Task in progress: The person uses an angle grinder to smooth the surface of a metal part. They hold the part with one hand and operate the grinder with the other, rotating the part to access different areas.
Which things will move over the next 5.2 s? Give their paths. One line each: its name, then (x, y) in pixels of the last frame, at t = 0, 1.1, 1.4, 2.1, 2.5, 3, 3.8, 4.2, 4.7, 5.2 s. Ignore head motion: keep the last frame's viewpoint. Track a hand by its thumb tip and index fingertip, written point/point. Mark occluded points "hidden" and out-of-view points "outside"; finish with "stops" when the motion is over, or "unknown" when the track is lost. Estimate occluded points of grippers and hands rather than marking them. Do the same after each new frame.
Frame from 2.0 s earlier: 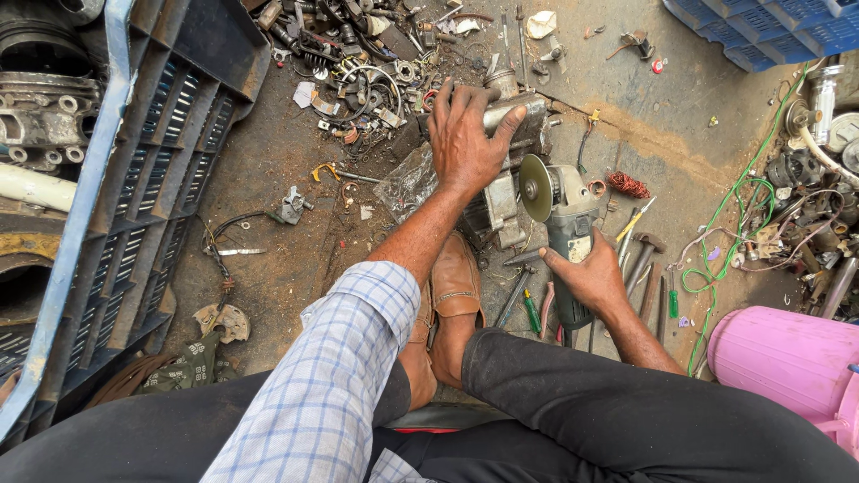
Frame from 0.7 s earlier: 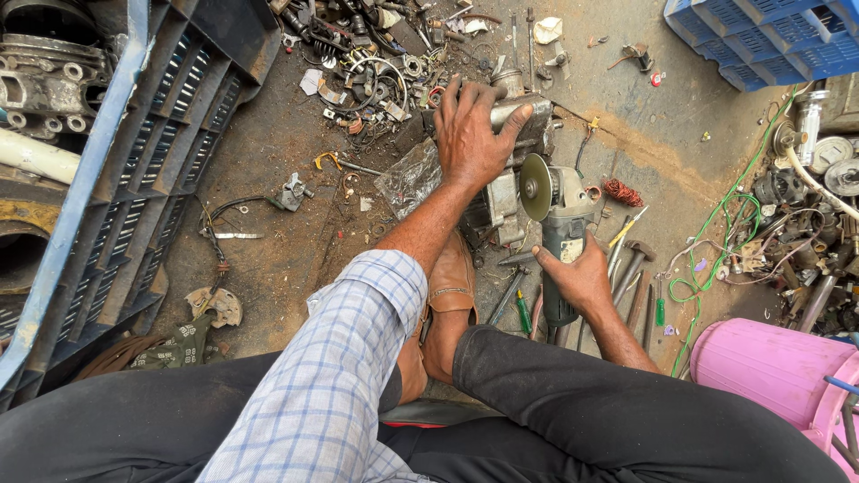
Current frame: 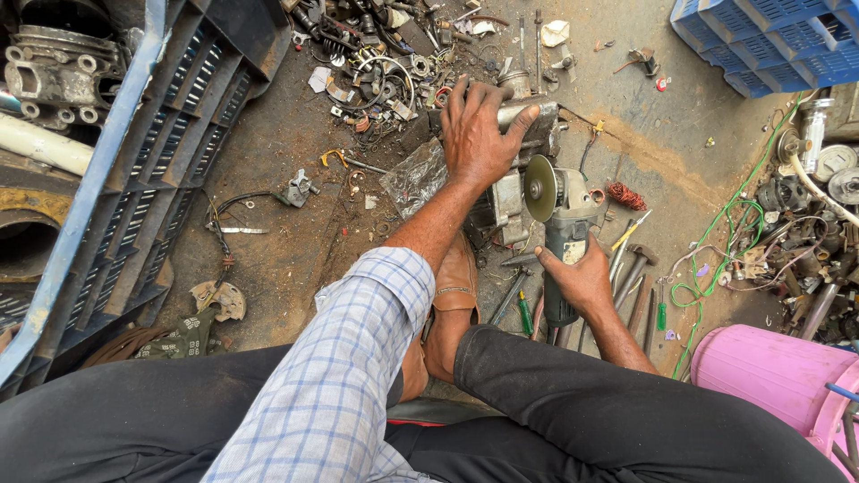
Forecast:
right hand: (541, 252)/(567, 238) (543, 248)/(569, 234) (542, 248)/(567, 235) (542, 248)/(568, 232) (544, 246)/(580, 230) (542, 246)/(572, 232) (544, 245)/(589, 226) (544, 244)/(582, 226) (543, 243)/(577, 224) (543, 244)/(573, 226)

